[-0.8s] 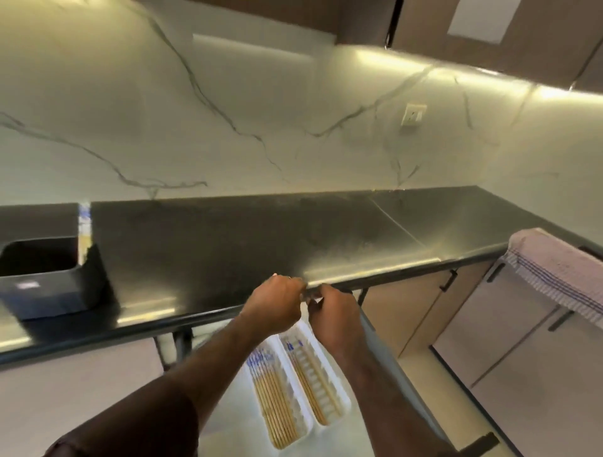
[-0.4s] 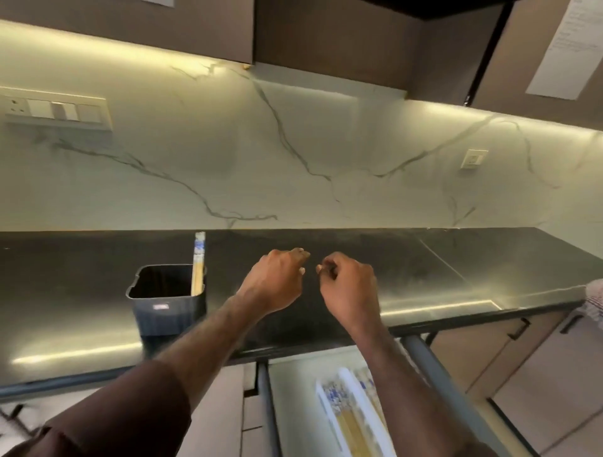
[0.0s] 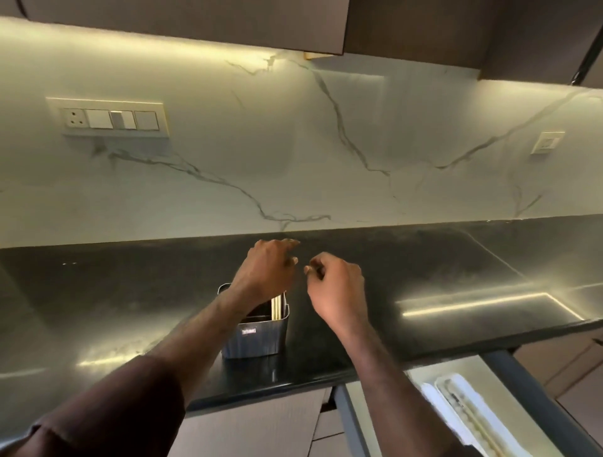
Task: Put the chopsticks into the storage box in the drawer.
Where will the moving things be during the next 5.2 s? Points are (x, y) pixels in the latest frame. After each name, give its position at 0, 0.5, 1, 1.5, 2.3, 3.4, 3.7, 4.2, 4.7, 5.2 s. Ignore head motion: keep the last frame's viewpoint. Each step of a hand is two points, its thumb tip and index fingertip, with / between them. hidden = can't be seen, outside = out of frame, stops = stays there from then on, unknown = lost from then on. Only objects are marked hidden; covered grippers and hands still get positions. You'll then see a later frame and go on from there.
bunch of wooden chopsticks with blue-white tops: (277, 306) (277, 306) (270, 279) (278, 243) (593, 401) (482, 428) (479, 428) (479, 430) (485, 437) outside
left hand: (293, 257)/(296, 238) (271, 253)/(264, 232) (278, 246)/(276, 237) (289, 193)/(290, 175) outside/(587, 308) (485, 424)/(458, 386) (477, 428)/(462, 397) (479, 430)/(466, 400) (482, 433)/(469, 403) (514, 432)/(493, 392)
right hand: (307, 268)/(308, 264) (277, 273)/(280, 266) (273, 270)/(273, 266) (277, 267)/(271, 262) (573, 431)/(576, 441) (498, 455)/(502, 453) (487, 440)/(490, 444) (484, 441)/(483, 438) (495, 439)/(490, 439) (520, 436)/(517, 423)

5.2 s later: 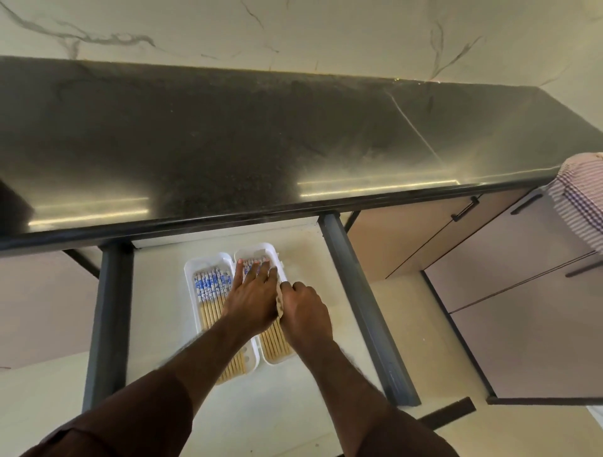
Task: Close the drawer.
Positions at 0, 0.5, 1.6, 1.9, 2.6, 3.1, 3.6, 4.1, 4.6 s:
bunch of wooden chopsticks with blue-white tops: (270, 325) (279, 380) (279, 380) (279, 380) (279, 380) (279, 380) hidden hidden hidden
kitchen drawer with black handle: (250, 353) (250, 353) (257, 358) (255, 352) (247, 325) (237, 273) (232, 249) (234, 251) (233, 244)
left hand: (281, 296)/(276, 259) (258, 403)/(236, 352) outside outside outside (180, 371)/(148, 337) (173, 284)/(137, 254) (165, 272)/(127, 246) (166, 274)/(129, 244)
right hand: (272, 300)/(280, 287) (307, 408)/(301, 372) outside outside outside/(272, 450) (259, 365)/(257, 353) (247, 281)/(243, 277) (242, 266)/(241, 254) (234, 251)/(241, 245)

